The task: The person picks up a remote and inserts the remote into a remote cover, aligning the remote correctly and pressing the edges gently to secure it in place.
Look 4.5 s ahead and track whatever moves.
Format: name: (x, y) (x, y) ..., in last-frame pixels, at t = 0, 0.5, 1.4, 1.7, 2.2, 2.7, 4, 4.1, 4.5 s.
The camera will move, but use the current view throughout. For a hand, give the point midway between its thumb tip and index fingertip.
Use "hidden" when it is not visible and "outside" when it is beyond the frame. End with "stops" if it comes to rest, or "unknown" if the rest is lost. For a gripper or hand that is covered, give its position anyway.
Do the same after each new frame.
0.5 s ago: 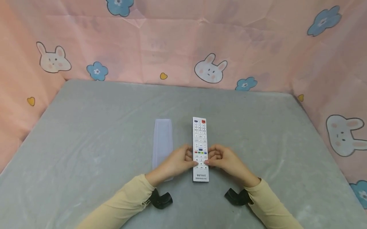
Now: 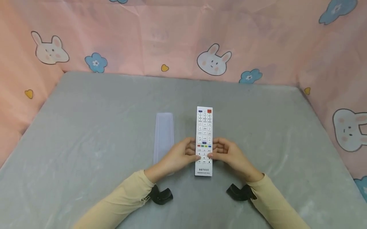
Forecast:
right hand: (212, 150) (215, 145) (216, 144) (214, 146) (213, 147) (215, 144) (214, 143) stops

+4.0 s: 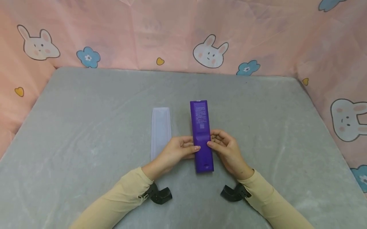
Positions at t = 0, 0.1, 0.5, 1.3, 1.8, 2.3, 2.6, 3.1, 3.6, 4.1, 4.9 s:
left hand: (205, 144) (205, 144) (204, 144) (206, 145) (202, 144) (183, 128) (169, 120) (154, 119) (158, 129) (164, 131) (160, 122)

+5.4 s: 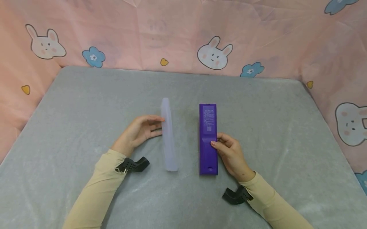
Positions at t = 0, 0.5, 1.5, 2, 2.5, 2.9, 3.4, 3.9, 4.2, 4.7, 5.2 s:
white and purple remote control: (208, 139) (208, 139) (209, 139) (208, 139) (208, 139) (208, 139) (208, 139) (205, 143) (204, 147) (200, 152) (199, 154)
translucent silicone remote cover: (169, 135) (175, 136) (177, 136) (182, 136) (183, 135) (181, 134) (178, 130) (169, 120) (167, 118) stops
left hand: (165, 119) (168, 123) (175, 118) (185, 127) (186, 127) (184, 125) (180, 122) (172, 114) (170, 112) stops
right hand: (215, 140) (215, 140) (215, 140) (216, 140) (215, 141) (215, 141) (215, 141) (214, 144) (211, 147) (207, 152) (206, 153)

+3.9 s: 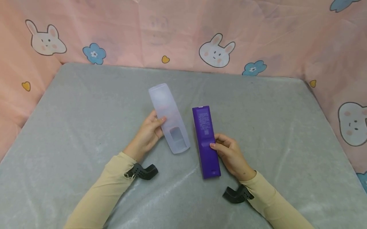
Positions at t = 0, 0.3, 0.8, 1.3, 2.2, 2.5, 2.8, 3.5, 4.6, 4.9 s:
white and purple remote control: (206, 142) (204, 146) (200, 151) (199, 153) (198, 156) (198, 157) (198, 158) (197, 164) (201, 155) (200, 156)
left hand: (173, 113) (170, 111) (169, 109) (169, 109) (171, 110) (172, 111) (173, 111) (179, 115) (179, 115) (182, 117)
right hand: (214, 143) (212, 146) (208, 151) (207, 152) (205, 155) (204, 156) (204, 157) (203, 162) (206, 151) (204, 152)

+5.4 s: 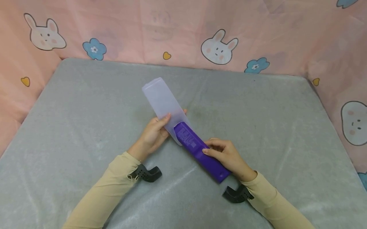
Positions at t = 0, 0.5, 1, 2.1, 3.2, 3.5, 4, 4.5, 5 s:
white and purple remote control: (201, 151) (201, 152) (201, 151) (196, 144) (193, 141) (193, 140) stops

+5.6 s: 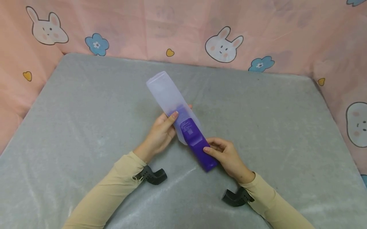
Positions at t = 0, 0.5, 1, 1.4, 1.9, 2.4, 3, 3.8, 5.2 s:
white and purple remote control: (194, 137) (194, 137) (194, 136) (187, 131) (186, 129) (186, 129) (187, 129) (187, 128) (185, 124)

